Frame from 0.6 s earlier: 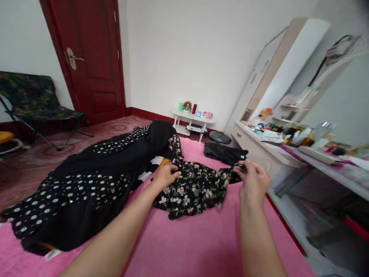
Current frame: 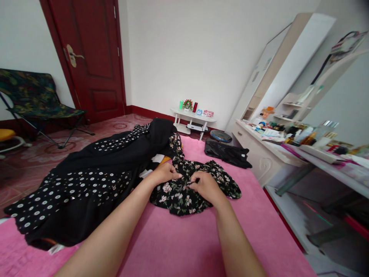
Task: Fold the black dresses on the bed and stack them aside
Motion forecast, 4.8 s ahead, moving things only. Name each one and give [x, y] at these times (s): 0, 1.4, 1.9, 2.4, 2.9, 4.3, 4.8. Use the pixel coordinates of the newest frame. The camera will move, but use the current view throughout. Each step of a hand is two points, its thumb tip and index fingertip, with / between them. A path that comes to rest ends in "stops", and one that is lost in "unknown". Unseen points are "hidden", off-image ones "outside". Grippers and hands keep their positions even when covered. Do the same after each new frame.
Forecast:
black floral dress: [193, 185] [204, 207] [197, 212] [197, 212] [201, 209] [211, 224] [207, 187]
left hand: [182, 176]/[174, 179] [211, 230]/[211, 220] unknown

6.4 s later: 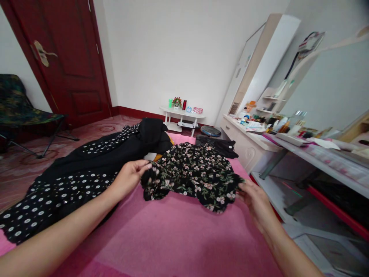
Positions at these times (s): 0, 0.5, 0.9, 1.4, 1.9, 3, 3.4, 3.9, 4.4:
black floral dress: [193, 174] [196, 190] [193, 197] [198, 209] [193, 211] [191, 198] [189, 196] [189, 193] [189, 196]
left hand: [155, 167]/[154, 174] [144, 199]/[137, 209] [131, 222]/[160, 201] [135, 202]/[137, 201] unknown
right hand: [238, 184]/[234, 184] [252, 205]/[250, 197] [243, 242]/[235, 216] [283, 237]/[276, 229] [257, 231]/[251, 220] [196, 192]/[191, 191] stops

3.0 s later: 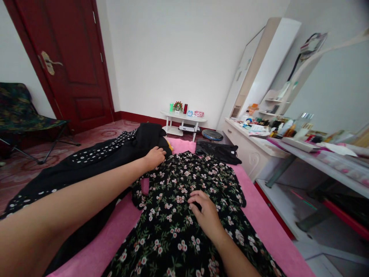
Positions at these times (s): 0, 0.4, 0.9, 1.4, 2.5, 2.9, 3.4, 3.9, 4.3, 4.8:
black floral dress: [189, 212] [188, 209] [187, 206] [187, 209] [192, 208] [192, 201] [189, 196] [187, 199] stops
left hand: [160, 162]/[164, 162] [160, 161]/[167, 157] [166, 155]/[167, 150] [194, 180]/[197, 170] [173, 166]/[174, 161] [173, 166]/[174, 161] [173, 166]/[176, 157] [175, 167]/[177, 162] [180, 154]/[177, 150] [182, 155]/[182, 155]
right hand: [194, 205]/[189, 204] [194, 205]/[189, 204] [195, 205]/[190, 205] [194, 203]/[189, 204] [266, 195]/[261, 194] [226, 168]/[226, 163] [218, 155]/[220, 155] [208, 167]/[209, 164] stops

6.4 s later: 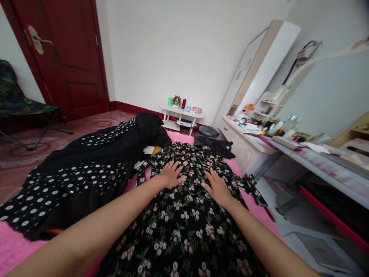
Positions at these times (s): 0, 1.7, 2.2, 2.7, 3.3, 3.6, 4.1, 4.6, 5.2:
black floral dress: [187, 206] [206, 167] [197, 203] [192, 225] [189, 201] [190, 204] [191, 199] [188, 191] [186, 190]
left hand: [186, 178]/[183, 167] [108, 146]/[121, 137] [80, 201]/[92, 204] [153, 221]/[159, 215] [185, 160]/[187, 150] [184, 161]/[185, 152] [183, 153]/[183, 151] [179, 137]/[180, 134] [179, 146]/[180, 141]
right hand: [204, 182]/[206, 171] [367, 201]/[344, 180] [338, 259]/[323, 259] unknown

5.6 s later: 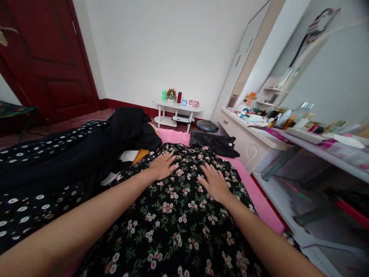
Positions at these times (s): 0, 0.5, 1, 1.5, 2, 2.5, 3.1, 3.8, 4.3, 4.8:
black floral dress: [179, 209] [178, 232] [180, 238] [187, 207] [189, 207] [173, 229] [176, 230] [188, 235] [186, 226] [186, 210]
left hand: [179, 167]/[179, 158] [170, 181]/[171, 168] [166, 201]/[165, 184] [188, 165]/[188, 157] [186, 159]/[184, 151] [138, 174]/[138, 166] [130, 160]/[132, 163] [180, 143]/[177, 139] [174, 223]/[177, 198] [174, 223]/[176, 198]
right hand: [199, 178]/[201, 167] [210, 197]/[212, 180] [203, 210]/[208, 192] [191, 169]/[194, 159] [199, 161]/[203, 155] [177, 188]/[181, 173] [179, 188]/[183, 174] [195, 183]/[193, 173] [197, 176]/[191, 171] [145, 167]/[144, 168]

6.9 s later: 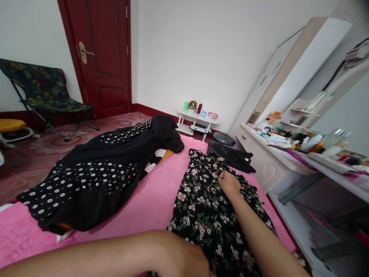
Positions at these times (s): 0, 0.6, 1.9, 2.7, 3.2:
black floral dress: [214, 212] [216, 198] [220, 217] [220, 220] [219, 221]
left hand: outside [207, 200]/[206, 185] [207, 201]/[208, 189] stops
right hand: [222, 178]/[221, 178] [204, 157]/[203, 159] [227, 169]/[222, 166] [267, 177]/[265, 179] [283, 170]/[288, 165]

